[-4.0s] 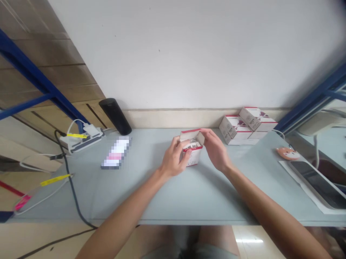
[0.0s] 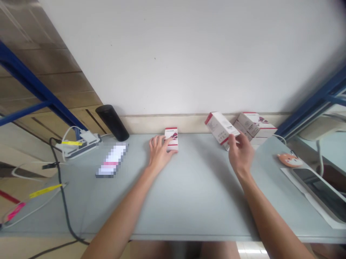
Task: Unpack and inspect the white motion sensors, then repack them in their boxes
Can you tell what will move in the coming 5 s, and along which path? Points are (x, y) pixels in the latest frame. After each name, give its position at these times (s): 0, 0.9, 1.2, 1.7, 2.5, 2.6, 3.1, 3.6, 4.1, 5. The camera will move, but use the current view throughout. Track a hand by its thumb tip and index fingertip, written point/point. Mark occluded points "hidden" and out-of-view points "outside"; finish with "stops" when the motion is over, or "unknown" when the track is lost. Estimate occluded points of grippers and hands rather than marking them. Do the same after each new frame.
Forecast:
white and red product box: (222, 129) (197, 152) (205, 168) (196, 156) (192, 156) (192, 156) (191, 154) (191, 153) (188, 153) (188, 152)
small white mounting bracket: hidden hidden hidden hidden hidden hidden (193, 153) (192, 151) (195, 151) (239, 145)
left hand: (175, 150)/(173, 139) (187, 161)/(190, 146) (189, 173)/(210, 176) (191, 167)/(201, 158) (186, 164)/(189, 164) (186, 164)/(190, 162) (186, 164)/(184, 165) (185, 162)/(186, 163) (181, 161)/(189, 158) (181, 160)/(189, 156)
right hand: (230, 135)/(231, 131) (207, 150)/(203, 148) (207, 146)/(209, 159) (202, 153)/(201, 147) (202, 159)/(196, 152) (200, 160)/(194, 153) (230, 137)/(232, 137) (223, 144)/(219, 139) (204, 153)/(196, 151) (233, 141)/(232, 138)

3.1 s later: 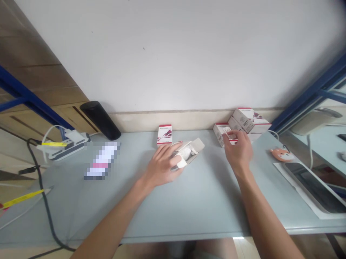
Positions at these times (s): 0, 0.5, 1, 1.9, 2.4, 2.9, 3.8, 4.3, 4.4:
white and red product box: (185, 154) (185, 153) (182, 153) (182, 153) (183, 154) (183, 154) (202, 154) (189, 155) (188, 153)
white motion sensor: hidden hidden hidden hidden hidden hidden (225, 140) (246, 145) (238, 148)
clear plastic bag: hidden hidden hidden hidden hidden hidden (226, 139) (249, 143) (240, 146)
small white mounting bracket: (187, 153) (186, 151) (189, 150) (233, 143) (233, 135) stops
left hand: (180, 164)/(178, 165) (179, 162)/(179, 163) (175, 161)/(183, 158) (175, 160)/(183, 156) (180, 163)/(192, 160) (186, 165)/(194, 162) (193, 167)/(196, 151) (184, 157)/(186, 148) (182, 154)/(184, 149)
right hand: (224, 135)/(227, 135) (217, 142)/(214, 137) (198, 152)/(191, 150) (228, 139)/(227, 136) (196, 152)/(191, 151) (195, 149)/(196, 149) (235, 136)/(229, 135) (272, 137)/(269, 143) (261, 136)/(258, 142)

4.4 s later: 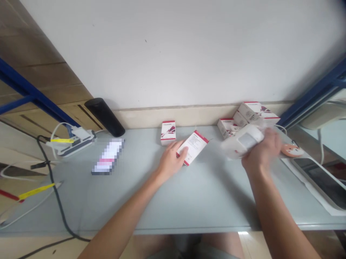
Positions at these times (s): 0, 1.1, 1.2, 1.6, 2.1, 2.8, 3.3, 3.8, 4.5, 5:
white motion sensor: (243, 142) (198, 152) (196, 150) (200, 152) (183, 143) (190, 150) (195, 160) (191, 165) (198, 170) (196, 167)
clear plastic bag: (247, 140) (199, 145) (199, 143) (217, 131) (230, 122) (201, 130) stops
left hand: (186, 148)/(188, 144) (192, 150)/(199, 149) (189, 148)/(200, 149) (195, 154)/(201, 149) (182, 144)/(184, 137) (183, 143)/(195, 141) (190, 153)/(199, 147) (187, 156)/(198, 152) (191, 162)/(205, 162) (189, 161)/(204, 158)
right hand: (268, 129)/(265, 135) (209, 131)/(209, 130) (207, 126)/(206, 129) (228, 115)/(228, 119) (243, 118)/(242, 118) (201, 130)/(196, 138) (228, 115)/(220, 122) (272, 105)/(259, 114) (285, 104)/(270, 112) (256, 109)/(254, 114)

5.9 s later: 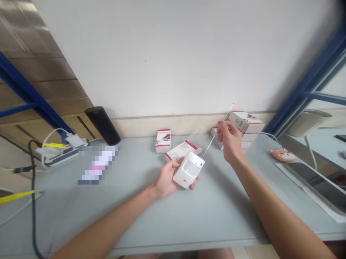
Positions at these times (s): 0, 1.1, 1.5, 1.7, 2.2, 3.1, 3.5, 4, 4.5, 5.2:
white motion sensor: (189, 170) (183, 165) (186, 167) (187, 167) (180, 163) (170, 150) (172, 152) (172, 151) (183, 161) (176, 156)
clear plastic bag: (197, 137) (197, 137) (197, 137) (197, 137) (197, 137) (197, 137) (195, 140) (203, 137) (212, 135) (209, 141)
left hand: (181, 163)/(195, 160) (176, 159)/(190, 158) (180, 159)/(193, 158) (179, 160)/(192, 158) (173, 158)/(187, 157) (164, 148)/(172, 141) (166, 149)/(175, 144) (166, 149)/(178, 145) (175, 155)/(189, 153) (169, 152)/(183, 151)
right hand: (220, 121)/(220, 127) (201, 133)/(200, 139) (216, 125)/(223, 113) (215, 125)/(218, 118) (202, 137)/(198, 130) (202, 143)/(197, 137) (196, 142)/(195, 143) (205, 134)/(203, 137) (226, 128)/(225, 128) (223, 128)/(219, 132)

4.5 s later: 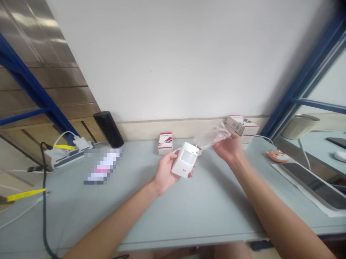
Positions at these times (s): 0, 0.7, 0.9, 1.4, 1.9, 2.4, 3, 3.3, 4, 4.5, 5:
white motion sensor: (185, 160) (179, 155) (182, 157) (187, 164) (185, 160) (183, 159) (186, 161) (186, 159) (184, 157) (184, 158) (189, 159)
clear plastic bag: (211, 137) (209, 142) (213, 139) (217, 138) (213, 138) (214, 137) (206, 141) (201, 134) (188, 136) (189, 134) (192, 139)
left hand: (178, 155)/(190, 153) (173, 152)/(185, 150) (175, 153)/(188, 152) (179, 157)/(191, 149) (177, 155)/(191, 154) (176, 154)/(190, 155) (178, 155)/(192, 151) (177, 154)/(186, 142) (177, 153)/(178, 139) (178, 151)/(176, 145) (189, 156)/(187, 151)
right hand: (224, 130)/(223, 130) (221, 130)/(218, 133) (223, 131)/(220, 132) (226, 129)/(223, 130) (224, 130)/(221, 128) (227, 131)/(228, 126) (216, 134)/(217, 133) (217, 127)/(209, 129) (197, 135)/(177, 142) (190, 144)/(181, 158) (192, 161)/(186, 158)

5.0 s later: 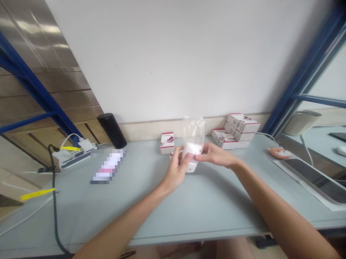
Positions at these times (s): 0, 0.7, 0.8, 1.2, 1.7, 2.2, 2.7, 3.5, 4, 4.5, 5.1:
white motion sensor: (191, 157) (198, 159) (199, 160) (198, 157) (197, 154) (198, 154) (198, 153) (194, 152) (193, 152) stops
clear plastic bag: (193, 137) (201, 153) (201, 154) (200, 150) (198, 148) (197, 148) (199, 147) (196, 147) (195, 147) (196, 146) (193, 146)
left hand: (191, 154)/(189, 150) (201, 166)/(199, 154) (201, 167)/(199, 155) (201, 168)/(191, 157) (196, 162)/(188, 159) (195, 162)/(190, 159) (195, 165)/(192, 155) (189, 163)/(187, 152) (187, 163)/(183, 151) (193, 165)/(185, 148) (189, 163)/(187, 156)
right hand: (194, 159)/(188, 156) (203, 175)/(197, 164) (204, 173)/(198, 163) (204, 162)/(196, 159) (201, 156)/(195, 158) (202, 155)/(196, 159) (202, 154)/(197, 158) (199, 151)/(194, 158) (199, 149)/(193, 155) (200, 148)/(195, 156) (196, 156)/(188, 153)

